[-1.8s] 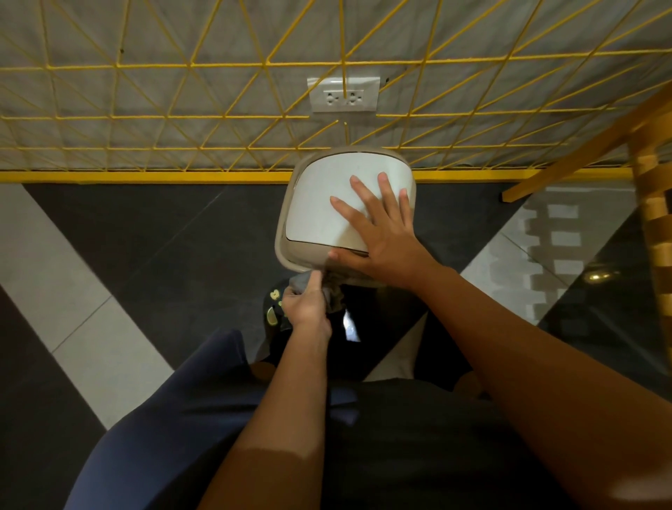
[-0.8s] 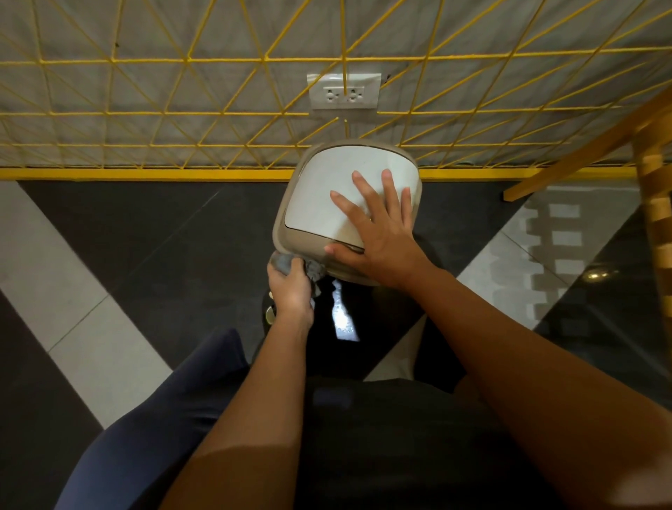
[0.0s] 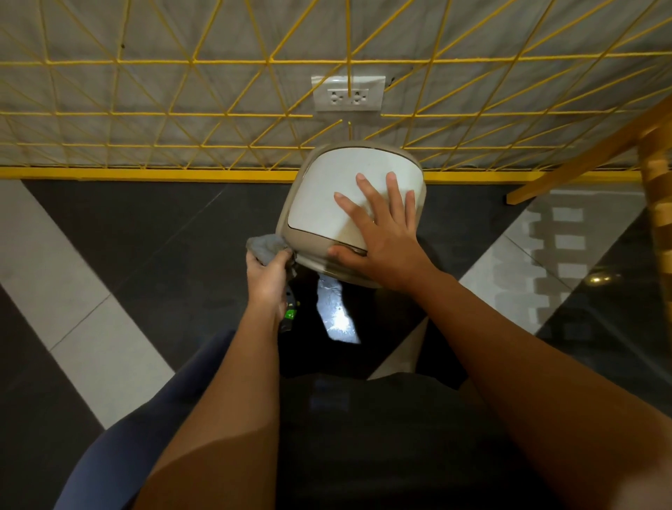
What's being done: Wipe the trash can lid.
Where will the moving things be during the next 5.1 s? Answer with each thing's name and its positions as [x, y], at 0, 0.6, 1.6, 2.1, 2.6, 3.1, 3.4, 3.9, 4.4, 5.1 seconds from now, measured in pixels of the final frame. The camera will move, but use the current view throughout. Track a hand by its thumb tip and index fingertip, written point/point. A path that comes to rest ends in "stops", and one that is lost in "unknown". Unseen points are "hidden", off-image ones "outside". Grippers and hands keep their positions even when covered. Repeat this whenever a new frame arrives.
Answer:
gray cleaning cloth: [269, 251] [264, 245] [257, 254] [296, 239] [327, 235] [332, 222] [316, 220] [329, 172] [383, 154] [338, 148]
left hand: [290, 254]/[271, 241] [281, 251]/[269, 238] [274, 252]/[251, 249] [305, 243]/[304, 230] [339, 240]/[321, 225] [340, 228]/[329, 223] [321, 230]/[312, 220] [331, 182]/[313, 172] [382, 163]/[364, 141] [339, 163]/[325, 158]
right hand: [329, 246]/[337, 192] [330, 248]/[337, 193] [332, 250]/[336, 195] [338, 260]/[348, 193] [334, 260]/[357, 170] [345, 274]/[386, 189] [345, 278]/[390, 186] [345, 277]/[407, 186] [343, 277]/[397, 186] [343, 277]/[398, 186]

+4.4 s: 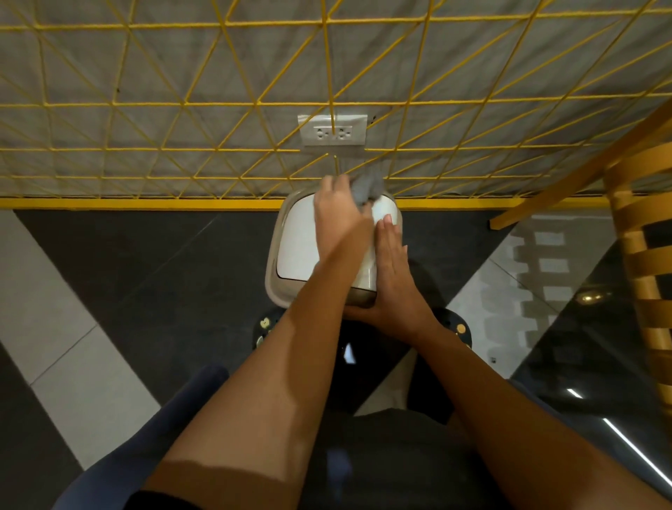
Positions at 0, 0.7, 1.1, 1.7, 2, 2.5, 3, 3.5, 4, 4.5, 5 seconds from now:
beige trash can with white swing lid: [335, 251] [332, 249] [336, 251] [345, 250] [352, 251] [356, 251] stops
gray cleaning cloth: [364, 188] [322, 183] [278, 235] [266, 300] [280, 315] [311, 324] [305, 317] [299, 313] [286, 287] [284, 273] [276, 249]
left hand: [364, 197]/[346, 176] [323, 197]/[310, 192] [284, 242]/[282, 242] [276, 303]/[265, 299] [293, 320]/[278, 318] [326, 322]/[303, 320] [318, 319]/[296, 314] [312, 313]/[296, 308] [304, 279]/[289, 282] [303, 266]/[281, 269] [293, 245]/[276, 245]
right hand: [327, 308]/[378, 219] [327, 308]/[379, 219] [329, 308]/[379, 219] [370, 303]/[370, 217] [389, 293]/[379, 215] [337, 300]/[323, 266] [335, 299]/[321, 265] [336, 297]/[320, 238] [334, 299]/[323, 234] [334, 297]/[329, 230] [333, 295]/[330, 228]

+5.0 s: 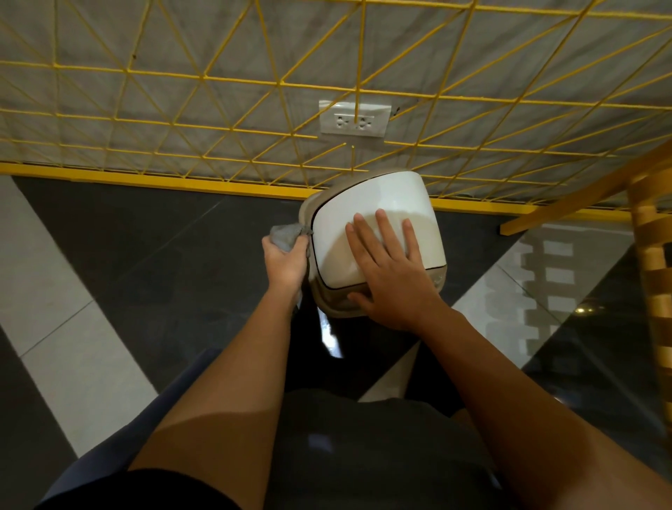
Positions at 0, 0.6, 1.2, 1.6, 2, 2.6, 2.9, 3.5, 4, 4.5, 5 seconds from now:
beige trash can with white swing lid: [374, 243] [373, 243] [380, 251] [388, 244] [389, 244] [393, 241] [392, 241] [392, 240] [387, 235] stops
gray cleaning cloth: [287, 238] [289, 231] [313, 285] [363, 312] [329, 318] [331, 304] [338, 308] [327, 299] [341, 305] [356, 307] [330, 272]
left hand: [304, 235]/[287, 233] [307, 235]/[292, 230] [329, 284]/[304, 284] [380, 309]/[370, 317] [344, 316]/[329, 309] [348, 303]/[328, 298] [334, 301]/[324, 301] [331, 294]/[317, 293] [349, 304]/[333, 293] [372, 308]/[348, 297] [347, 276]/[328, 267]
right hand: [345, 289]/[349, 219] [345, 290]/[348, 220] [382, 300]/[360, 232] [454, 276]/[442, 201] [438, 262]/[462, 202] [423, 284]/[472, 230] [420, 279]/[471, 230] [420, 279]/[469, 230] [435, 257]/[457, 184] [350, 231]/[346, 183] [348, 240]/[339, 199]

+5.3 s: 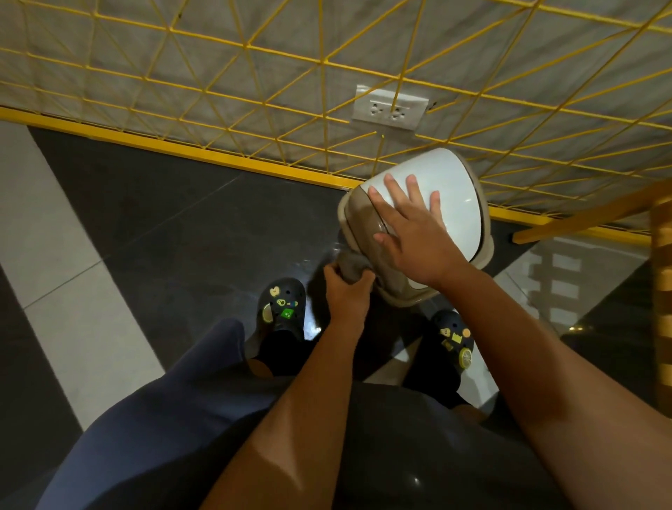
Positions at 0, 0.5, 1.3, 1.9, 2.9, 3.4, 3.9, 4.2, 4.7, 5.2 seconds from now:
beige trash can with white swing lid: [417, 226] [417, 226] [418, 225] [419, 224] [419, 226] [438, 245] stops
gray cleaning cloth: [353, 266] [340, 243] [344, 250] [334, 222] [369, 302] [366, 300] [375, 292] [363, 277] [362, 258] [368, 248]
left hand: [370, 272]/[349, 262] [357, 249]/[340, 242] [361, 254]/[346, 248] [353, 227]/[335, 222] [383, 306]/[364, 299] [373, 300]/[356, 294] [388, 290]/[373, 285] [373, 278]/[364, 269] [371, 264]/[365, 252] [378, 251]/[376, 247]
right hand: [374, 227]/[370, 185] [374, 228]/[370, 185] [375, 228]/[369, 186] [378, 228]/[373, 183] [372, 242]/[371, 187] [423, 284]/[403, 242] [410, 271]/[401, 231] [408, 267]/[400, 229] [413, 257]/[405, 216] [407, 251]/[414, 207]

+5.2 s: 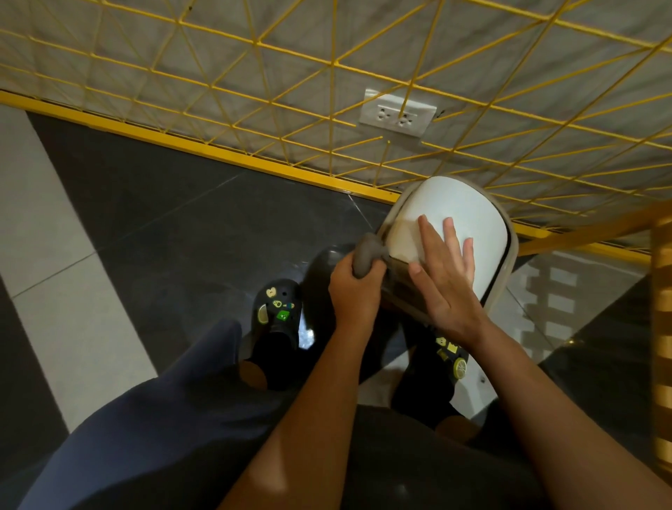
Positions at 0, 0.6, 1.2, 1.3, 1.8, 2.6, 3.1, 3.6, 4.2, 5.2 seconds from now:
beige trash can with white swing lid: [445, 251] [444, 251] [450, 251] [449, 251] [452, 257] [464, 267] [464, 265] [466, 263] stops
gray cleaning cloth: [370, 254] [406, 205] [437, 178] [417, 180] [364, 262] [391, 294] [391, 222] [390, 224] [393, 207] [387, 276]
left hand: [379, 257]/[378, 253] [415, 206]/[405, 206] [446, 184]/[432, 172] [427, 186]/[418, 184] [376, 262]/[372, 256] [404, 302]/[388, 289] [406, 233]/[388, 222] [404, 235]/[388, 221] [405, 218]/[394, 205] [404, 284]/[389, 273]
right hand: [411, 260]/[419, 216] [406, 262]/[428, 213] [404, 268]/[431, 216] [402, 271]/[431, 216] [424, 301]/[420, 238] [426, 292]/[449, 235] [427, 296]/[447, 234] [425, 293]/[448, 235] stops

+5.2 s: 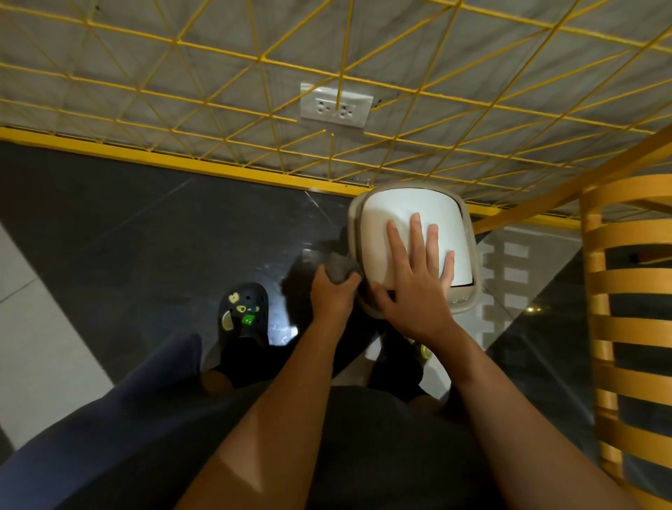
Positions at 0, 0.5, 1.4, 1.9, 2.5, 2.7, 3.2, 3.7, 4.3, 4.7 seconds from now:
beige trash can with white swing lid: [414, 249] [415, 250] [417, 253] [385, 247] [352, 245] stops
gray cleaning cloth: [341, 268] [348, 307] [379, 323] [306, 253] [278, 201] [298, 209] [369, 209] [332, 182] [342, 221] [402, 276]
left hand: [358, 274]/[344, 265] [366, 302]/[347, 302] [375, 309]/[392, 308] [308, 243]/[326, 234] [279, 189]/[293, 186] [301, 196]/[309, 188] [338, 239]/[351, 203] [319, 249]/[302, 183] [320, 257]/[302, 182] [309, 248]/[302, 185]
right hand: [372, 279]/[392, 222] [371, 280]/[393, 220] [484, 263]/[490, 257] [418, 302]/[414, 308] [320, 313]/[309, 319] [332, 286]/[324, 302] [363, 203]/[366, 195] [333, 198]/[342, 158] [343, 261]/[344, 210] [387, 282]/[388, 259]

